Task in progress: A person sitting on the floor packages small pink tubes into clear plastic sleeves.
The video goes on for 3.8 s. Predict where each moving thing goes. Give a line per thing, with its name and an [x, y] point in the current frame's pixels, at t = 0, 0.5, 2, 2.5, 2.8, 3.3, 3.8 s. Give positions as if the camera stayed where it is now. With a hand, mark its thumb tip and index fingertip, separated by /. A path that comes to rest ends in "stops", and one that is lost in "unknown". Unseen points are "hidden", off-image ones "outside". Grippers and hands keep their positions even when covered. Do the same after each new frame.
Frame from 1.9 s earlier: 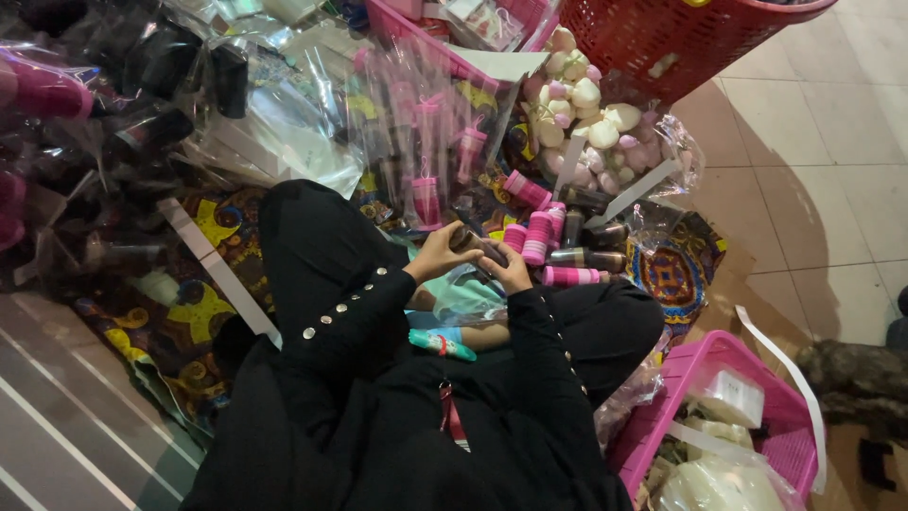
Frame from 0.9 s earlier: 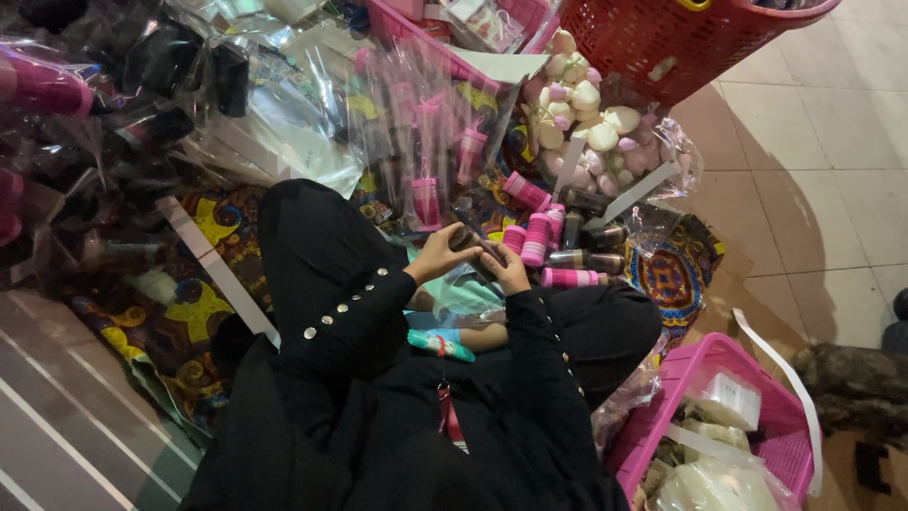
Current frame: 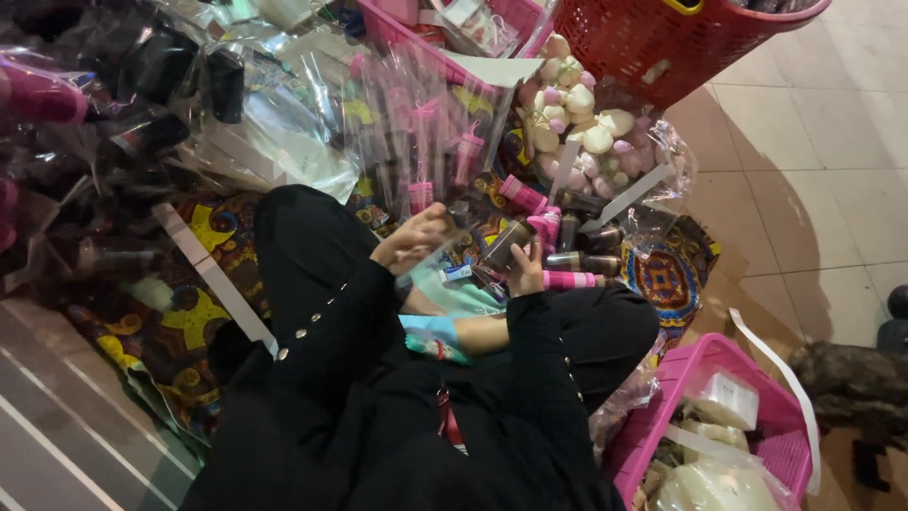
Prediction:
dark brown tube: [505, 246] [509, 239] [510, 247] [523, 240] [502, 278] [468, 301] [498, 268]
clear plastic sleeve: [443, 263] [454, 295] [468, 290] [467, 293] [472, 296] [457, 308] [474, 265]
left hand: [422, 239]/[434, 211] [477, 276]/[475, 271] [489, 266]/[485, 258] [497, 277]/[495, 269] [504, 272]/[502, 263] [503, 267]/[501, 260] [445, 266]/[449, 243]
right hand: [512, 244]/[527, 227] [521, 238]/[532, 230] [515, 247]/[530, 227] [535, 237]/[546, 214] [506, 269]/[521, 231] [480, 296]/[491, 278] [536, 247]/[531, 255]

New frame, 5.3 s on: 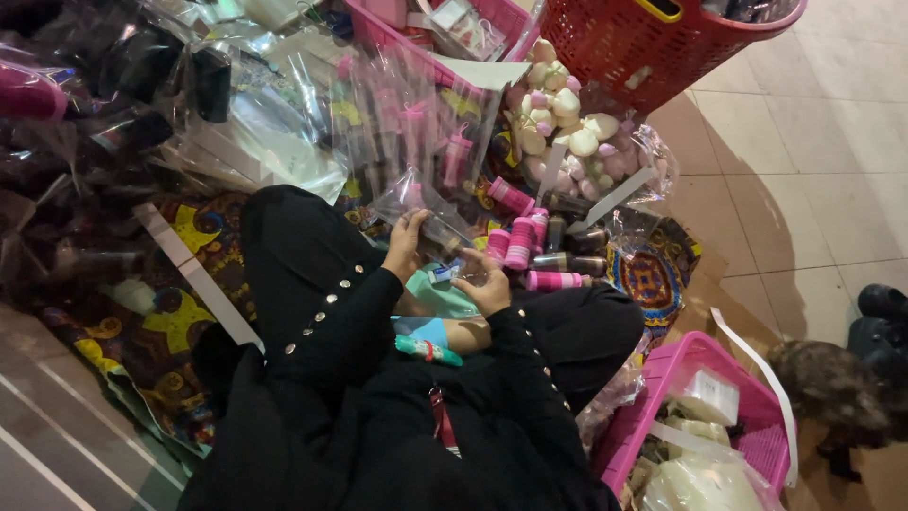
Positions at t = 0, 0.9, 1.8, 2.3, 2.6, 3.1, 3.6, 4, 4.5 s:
dark brown tube: [441, 233] [430, 218] [405, 200] [449, 265] [450, 257] [458, 247] [444, 259] [442, 261] [448, 241]
clear plastic sleeve: [423, 220] [429, 224] [418, 213] [454, 274] [447, 277] [464, 234] [448, 227] [448, 226] [463, 210]
left hand: [428, 206]/[422, 207] [446, 212]/[445, 214] [434, 204]/[427, 206] [462, 247]/[464, 263] [472, 242]/[448, 263] [440, 213]/[443, 248] [455, 236]/[453, 220] [454, 226]/[450, 225] [468, 246]/[454, 220]
right hand: [450, 279]/[467, 243] [449, 289]/[454, 242] [457, 263]/[456, 251] [474, 258]/[498, 229] [489, 248]/[518, 230] [458, 260]/[480, 244] [432, 280]/[449, 263] [430, 282]/[446, 253] [447, 262]/[467, 251]

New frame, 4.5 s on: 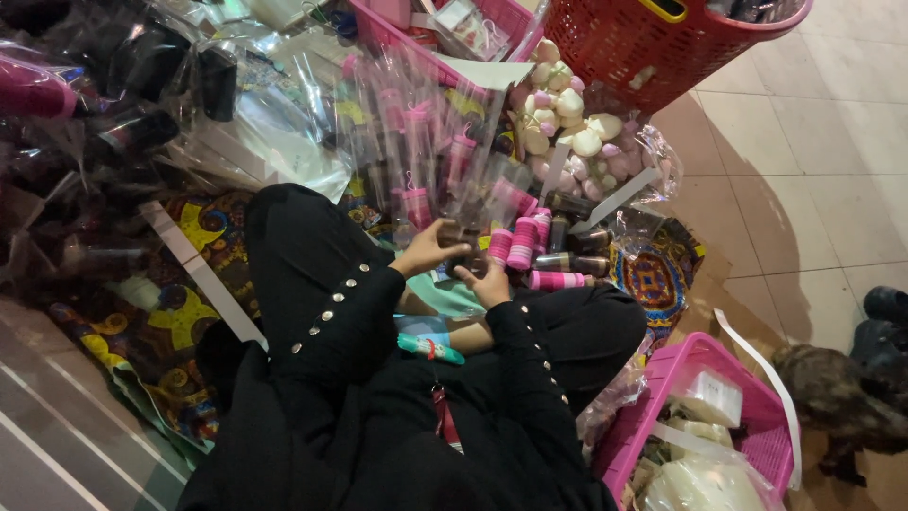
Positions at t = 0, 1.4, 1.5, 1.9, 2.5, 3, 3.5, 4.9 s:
pink striped tube: [498, 248] [504, 244] [506, 242] [504, 243] [498, 245] [502, 244] [506, 244] [524, 238]
clear plastic sleeve: hidden hidden hidden hidden [322, 117] [322, 109] [324, 111] [458, 211]
pink tube in clear sleeve: [417, 207] [413, 182] [414, 180] [421, 190] stops
left hand: [473, 250]/[459, 223] [463, 211]/[441, 163] [463, 209]/[446, 163] [422, 153]/[413, 154] [338, 174]/[337, 176] [339, 165]/[342, 169] [340, 167]/[344, 172] [484, 254]/[472, 258]
right hand: [452, 265]/[472, 254] [475, 264]/[503, 234] [475, 263]/[503, 233] [478, 261]/[503, 232] [478, 265]/[500, 239] [477, 264]/[496, 241] [477, 265]/[494, 243] [482, 258]/[493, 242]

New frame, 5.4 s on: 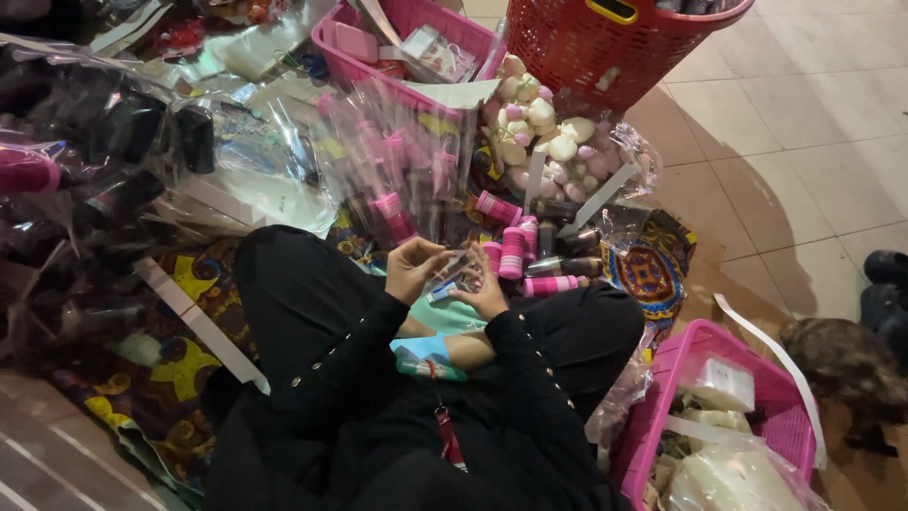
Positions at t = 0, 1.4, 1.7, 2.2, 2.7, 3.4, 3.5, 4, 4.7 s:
pink striped tube: [512, 253] [512, 253] [512, 253] [501, 244] [514, 229] [464, 253] [465, 255] [456, 253] [453, 244]
clear plastic sleeve: [451, 273] [414, 345] [416, 340] [430, 333] [427, 326] [432, 337] [432, 337] [442, 333] [439, 329]
left hand: [450, 252]/[444, 245] [449, 279]/[451, 256] [445, 270]/[449, 263] [446, 278]/[444, 273] [446, 273]/[442, 271] [448, 238]/[443, 257] [451, 240]/[443, 260] [450, 243]/[436, 256] [437, 231]/[432, 243]
right hand: [447, 294]/[476, 242] [450, 270]/[451, 280] [484, 251]/[489, 245] [493, 258]/[516, 234] [511, 239]/[532, 229] [487, 240]/[482, 237] [488, 240]/[482, 236] [479, 252]/[481, 248] [487, 251]/[484, 256]

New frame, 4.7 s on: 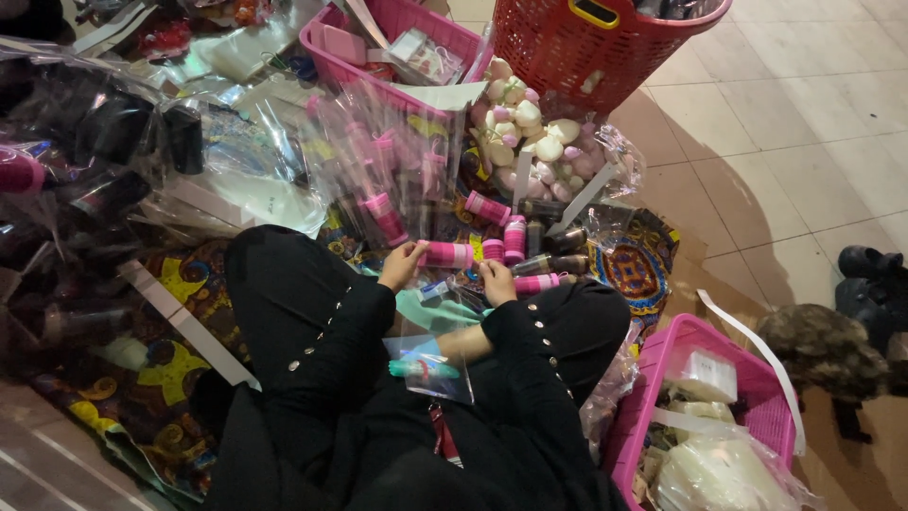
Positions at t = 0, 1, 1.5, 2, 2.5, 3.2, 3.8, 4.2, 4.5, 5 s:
pink striped tube: [445, 254] [447, 255] [451, 256] [478, 259] [467, 273] [453, 293] [445, 299] [435, 315] [432, 316] [453, 267]
clear plastic sleeve: [433, 341] [433, 340] [434, 342] [426, 345] [426, 343] [416, 344] [417, 341] [419, 332] [415, 332] [443, 269]
left hand: [430, 243]/[425, 255] [432, 242]/[429, 258] [443, 249]/[437, 263] [447, 291]/[446, 273] [455, 289]/[451, 281] [457, 287]/[450, 281] [458, 283]/[451, 278] [457, 285]/[451, 280] [459, 281]/[454, 278] [418, 226]/[434, 233]
right hand: [480, 262]/[476, 266] [482, 256]/[478, 266] [475, 253]/[480, 249] [493, 250]/[499, 250] [485, 249]/[476, 259] [459, 265]/[455, 272] [461, 267]/[456, 274] [448, 299]/[452, 292] [449, 295]/[451, 296] [478, 256]/[477, 259]

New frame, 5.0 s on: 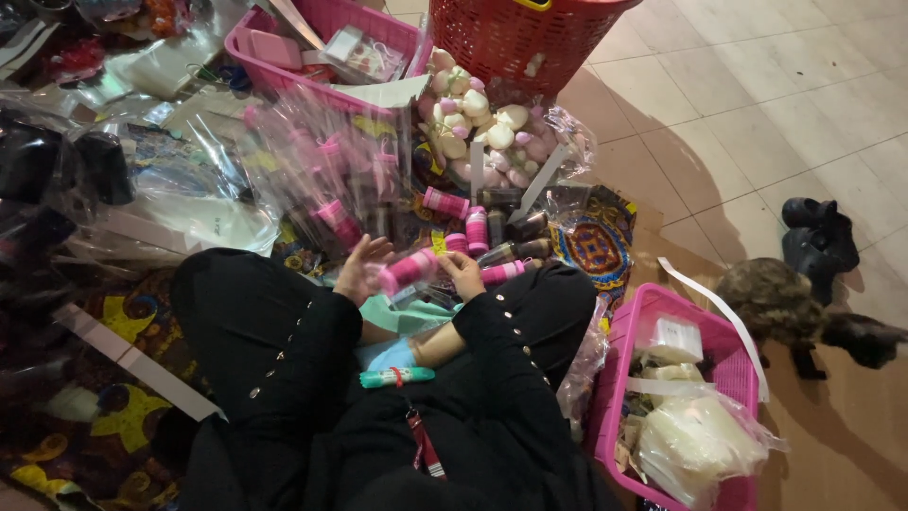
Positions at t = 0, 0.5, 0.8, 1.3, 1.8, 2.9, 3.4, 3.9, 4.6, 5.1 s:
pink striped tube: [409, 270] [427, 248] [430, 246] [426, 244] [428, 243] [400, 255] [385, 260] [387, 262] [382, 262] [384, 255]
clear plastic sleeve: [402, 273] [404, 251] [407, 249] [405, 247] [401, 243] [387, 255] [378, 260] stops
left hand: [367, 232]/[387, 237] [337, 226]/[371, 226] [372, 232]/[370, 225] [371, 242]/[365, 225] [352, 230]/[365, 220] [345, 230]/[348, 223] [354, 237]/[350, 230] [354, 242]/[348, 232] [353, 236]/[352, 230] [337, 225]/[350, 230]
right hand: [436, 255]/[436, 257] [461, 245]/[460, 249] [461, 245]/[460, 250] [456, 246]/[457, 250] [460, 246]/[459, 250] [444, 250]/[441, 253] [422, 268]/[423, 255] [421, 275]/[423, 268] [429, 273]/[435, 273] [435, 269]/[439, 268]

